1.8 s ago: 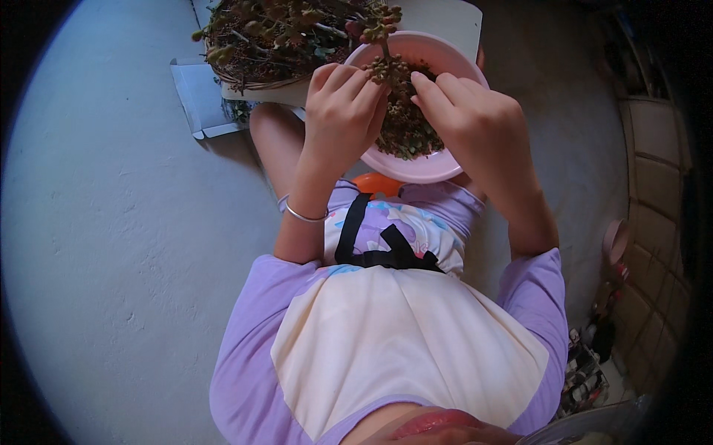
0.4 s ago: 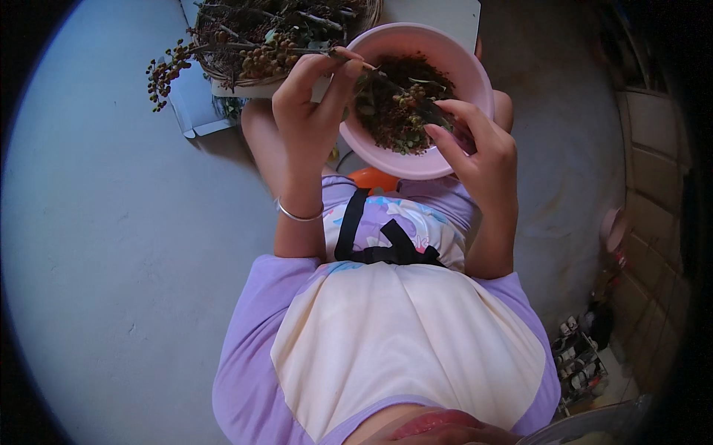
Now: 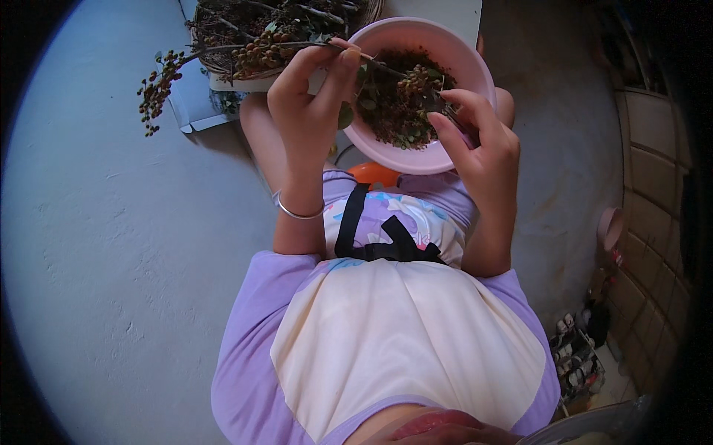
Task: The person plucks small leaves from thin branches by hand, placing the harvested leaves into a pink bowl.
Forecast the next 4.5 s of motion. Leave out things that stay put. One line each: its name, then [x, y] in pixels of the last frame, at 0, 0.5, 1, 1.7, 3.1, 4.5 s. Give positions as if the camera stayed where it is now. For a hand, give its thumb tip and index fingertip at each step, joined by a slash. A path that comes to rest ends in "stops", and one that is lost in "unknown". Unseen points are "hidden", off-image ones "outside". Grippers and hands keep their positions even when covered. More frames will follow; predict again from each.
right hand: [436, 121]/[450, 99] [437, 121]/[450, 98] [427, 110]/[444, 89] [419, 107]/[436, 86] [417, 99]/[449, 78] [441, 84]/[438, 79]

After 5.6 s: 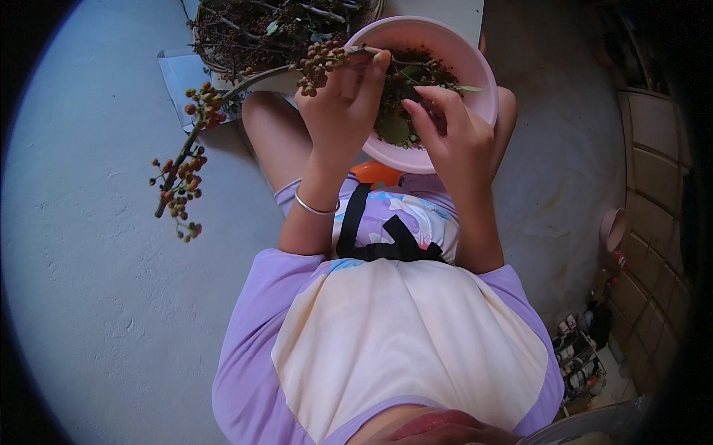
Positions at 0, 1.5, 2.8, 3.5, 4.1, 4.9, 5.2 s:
thorny branch with peppercorn clusters: [332, 57] [327, 73] [308, 60] [304, 59] [201, 99] [115, 167] [115, 171]
small metal snips: [428, 108] [472, 94] [479, 105] [446, 110] [335, 63] [203, 83] [236, 84]
left hand: [386, 61]/[373, 64] [361, 69]/[360, 64] [327, 61]/[322, 54] [319, 59]/[315, 54] [212, 90]/[212, 90] [111, 181]/[114, 180] [111, 192]/[116, 190]
right hand: [409, 109]/[421, 89] [458, 87]/[472, 77] [466, 101]/[469, 88] [435, 103]/[445, 76] [334, 61]/[323, 45] [197, 93]/[201, 85] [231, 97]/[242, 101]

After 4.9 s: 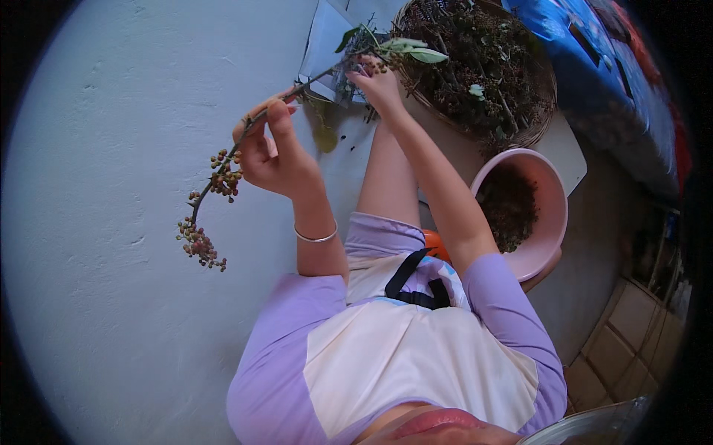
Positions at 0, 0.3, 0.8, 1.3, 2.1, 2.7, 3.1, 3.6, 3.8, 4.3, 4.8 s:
thorny branch with peppercorn clusters: [287, 96] [286, 100] [408, 169] [502, 258] [405, 198] [408, 186] [420, 184] [424, 175] [424, 170] [402, 140] [392, 129]
small metal snips: [361, 70] [390, 96] [519, 259] [555, 283] [502, 261] [503, 248] [507, 238] [529, 242] [530, 246] [527, 246] [467, 187]
left hand: [274, 106]/[270, 106] [265, 117]/[266, 118] [388, 181]/[381, 166] [471, 276]/[477, 265] [380, 207]/[393, 189] [378, 191]/[392, 177] [396, 189]/[404, 177] [397, 177]/[407, 169] [392, 173]/[404, 164] [365, 145]/[376, 134] [362, 134]/[372, 127]
right hand: [351, 74]/[357, 70] [379, 105]/[382, 113] [537, 265]/[504, 249] [542, 276]/[559, 278] [475, 253]/[488, 245] [498, 234]/[511, 233] [503, 225]/[517, 226] [502, 227]/[510, 222] [503, 232]/[508, 226] [499, 237]/[499, 230] [450, 190]/[452, 185]

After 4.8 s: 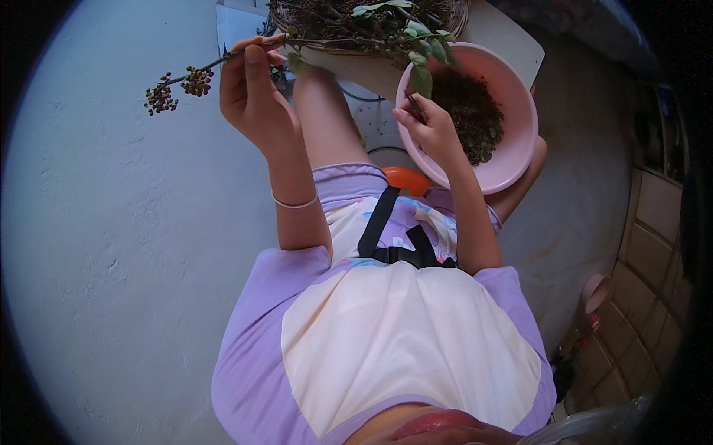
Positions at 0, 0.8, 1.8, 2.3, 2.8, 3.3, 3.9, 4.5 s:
thorny branch with peppercorn clusters: [278, 42] [294, 44] [415, 51] [412, 58] [433, 55] [455, 63] [445, 52] [432, 47]
small metal snips: [417, 110] [416, 141] [520, 160] [522, 155] [521, 147] [514, 139] [514, 138] [506, 140]
left hand: [250, 54]/[259, 46] [285, 49]/[296, 38] [428, 59]/[433, 60] [435, 71]/[424, 75] [453, 72]/[461, 72] [470, 83]/[478, 84] [457, 70]/[463, 68] [449, 69]/[457, 69]
right hand: [397, 116]/[400, 112] [406, 145]/[404, 137] [522, 172]/[512, 149] [502, 148]/[506, 143] [500, 140]/[509, 136] [498, 129]/[503, 129] [499, 127]/[502, 125] [491, 131]/[493, 130]

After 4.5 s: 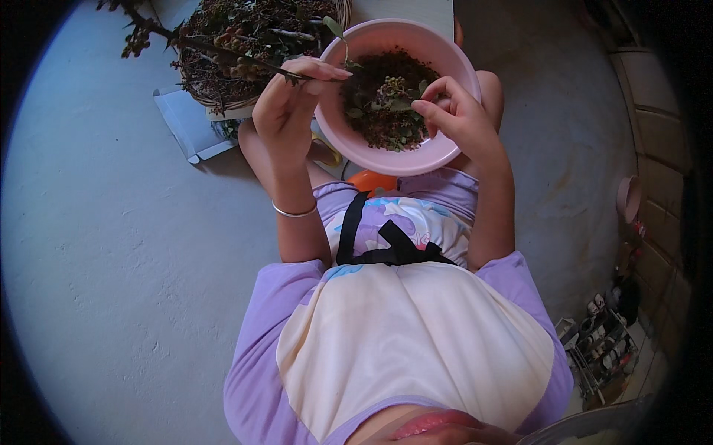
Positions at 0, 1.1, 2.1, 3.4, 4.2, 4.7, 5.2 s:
thorny branch with peppercorn clusters: [292, 75] [308, 86] [295, 59] [274, 62] [269, 67] [261, 73] [262, 75]
small metal snips: [439, 105] [436, 101] [417, 104] [442, 117] [426, 107] [426, 101] [430, 99]
left hand: [321, 82]/[326, 78] [335, 93]/[337, 93] [296, 64]/[296, 54] [270, 67]/[271, 61] [264, 72]/[268, 64] [261, 75]/[265, 71] [260, 79]/[264, 73]
right hand: [417, 104]/[423, 101] [412, 102]/[419, 98] [395, 104]/[401, 99] [424, 124]/[430, 106] [396, 107]/[408, 92] [398, 106]/[401, 100] [404, 112]/[405, 109]

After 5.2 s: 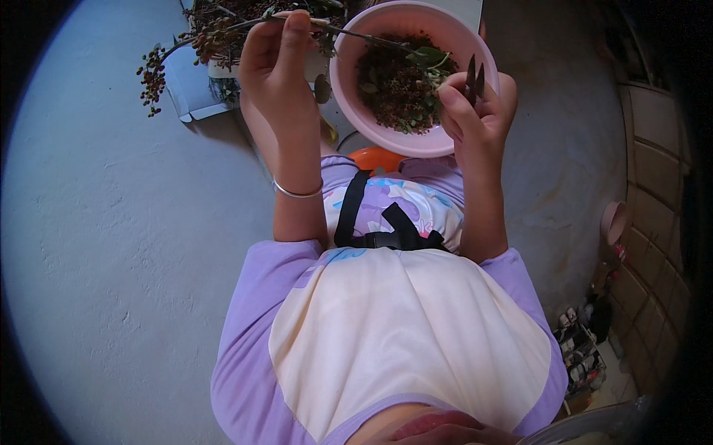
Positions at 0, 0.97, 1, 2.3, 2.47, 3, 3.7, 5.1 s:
thorny branch with peppercorn clusters: [296, 21] [284, 23] [285, 24] [346, 31] [328, 23] [284, 46] [289, 48] [287, 37]
small metal snips: [475, 86] [450, 84] [451, 85] [443, 86] [439, 86] [461, 109] [455, 96] [471, 88]
left hand: [293, 25]/[297, 20] [276, 22]/[278, 26] [279, 22]/[280, 26] [370, 37]/[363, 37] [344, 26]/[342, 28] [228, 52]/[240, 39] [238, 56]/[249, 39] [318, 36]/[319, 37]
right hand: [446, 92]/[445, 90] [434, 88]/[437, 76] [434, 87]/[438, 76] [437, 86]/[450, 86] [436, 88]/[448, 91] [468, 87]/[444, 95] [454, 75]/[438, 82] [455, 86]/[470, 78]

